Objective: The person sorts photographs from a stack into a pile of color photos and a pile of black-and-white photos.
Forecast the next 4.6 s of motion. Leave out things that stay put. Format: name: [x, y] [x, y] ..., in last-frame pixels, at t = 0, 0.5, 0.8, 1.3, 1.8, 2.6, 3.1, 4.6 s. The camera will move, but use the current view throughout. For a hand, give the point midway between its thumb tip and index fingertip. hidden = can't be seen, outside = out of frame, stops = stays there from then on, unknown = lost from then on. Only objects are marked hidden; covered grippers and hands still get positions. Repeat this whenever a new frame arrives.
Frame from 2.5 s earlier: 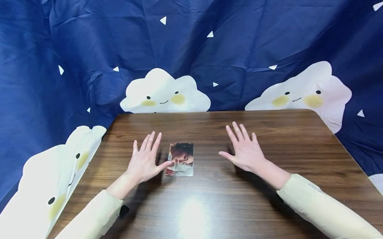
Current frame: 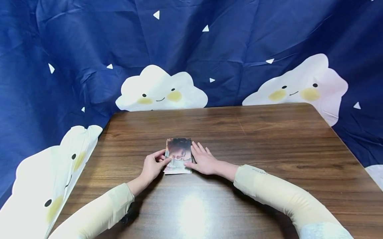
reddish close-up portrait photo: [178, 154] [178, 153] [178, 153] [180, 144] [186, 141] [212, 129] [220, 128] [222, 128]
left hand: [173, 155] [172, 153] [172, 152] [173, 145] [179, 144] [205, 131] [214, 130] [217, 131]
right hand: [192, 154] [192, 153] [192, 150] [194, 143] [202, 138] [228, 127] [234, 126] [234, 128]

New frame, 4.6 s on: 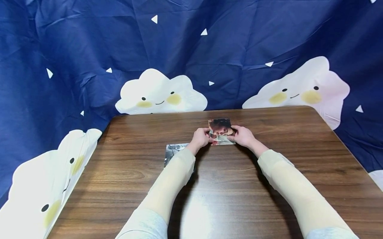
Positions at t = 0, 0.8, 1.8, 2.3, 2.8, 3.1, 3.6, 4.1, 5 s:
black-and-white group photo: [175, 153] [175, 153] [175, 153] [176, 160] [177, 160] [177, 161] [177, 159] [177, 158] [179, 153]
left hand: [216, 134] [212, 135] [173, 157] [169, 160] [171, 163] [173, 163] [172, 163] [172, 162] [172, 155]
right hand: [234, 132] [228, 134] [201, 156] [195, 158] [194, 160] [194, 161] [194, 161] [193, 160] [195, 151]

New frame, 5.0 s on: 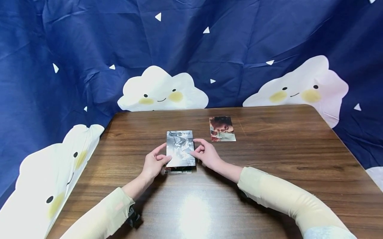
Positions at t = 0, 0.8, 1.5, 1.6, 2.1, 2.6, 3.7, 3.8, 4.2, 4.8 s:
black-and-white group photo: [181, 148] [201, 147] [227, 157] [229, 159] [230, 164] stops
left hand: [174, 151] [193, 147] [217, 157] [219, 159] [221, 163] [221, 163] [198, 156] [194, 157] [176, 153] [170, 156]
right hand: [196, 147] [217, 143] [242, 153] [243, 155] [244, 159] [243, 159] [233, 148] [229, 148] [211, 147] [196, 152]

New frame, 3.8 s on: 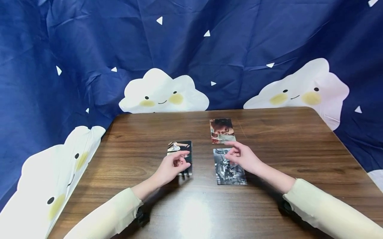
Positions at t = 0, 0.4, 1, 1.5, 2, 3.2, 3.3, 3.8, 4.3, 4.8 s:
dark color photo of two people: [179, 153] [179, 153] [179, 153] [178, 155] [180, 156] [178, 152] [178, 151] [185, 142] [195, 138] [209, 133]
left hand: [194, 158] [176, 155] [171, 157] [173, 159] [174, 159] [172, 156] [172, 155] [177, 147] [187, 143] [202, 137]
right hand: [229, 150] [211, 149] [197, 153] [195, 155] [195, 156] [194, 152] [194, 151] [199, 143] [209, 139] [225, 135]

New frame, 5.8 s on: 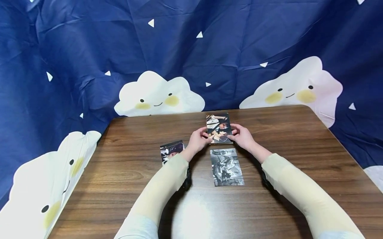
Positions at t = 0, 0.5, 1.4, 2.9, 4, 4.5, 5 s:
dark color photo of two people: [219, 127] [219, 131] [219, 131] [215, 137] stops
purple-toned portrait photo: [174, 155] [174, 155] [174, 155] [174, 158] [175, 157] [174, 154] [178, 147]
left hand: [214, 134] [214, 136] [215, 135] [166, 159] [169, 160] [169, 157] [171, 151]
right hand: [233, 130] [232, 132] [232, 133] [194, 156] [191, 159] [191, 158] [194, 147]

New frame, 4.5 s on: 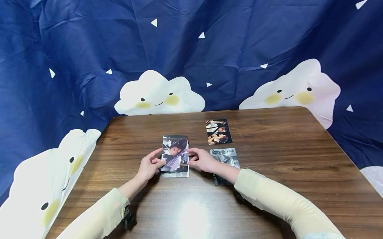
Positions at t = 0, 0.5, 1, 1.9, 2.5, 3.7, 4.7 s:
purple-toned portrait photo: [175, 153] [179, 146] [187, 142] [211, 126] [219, 126] [218, 131] [218, 132]
left hand: [169, 156] [172, 150] [181, 145] [206, 130] [214, 131] [215, 137] [198, 147]
right hand: [192, 157] [195, 146] [204, 141] [227, 129] [233, 129] [232, 134] [224, 144]

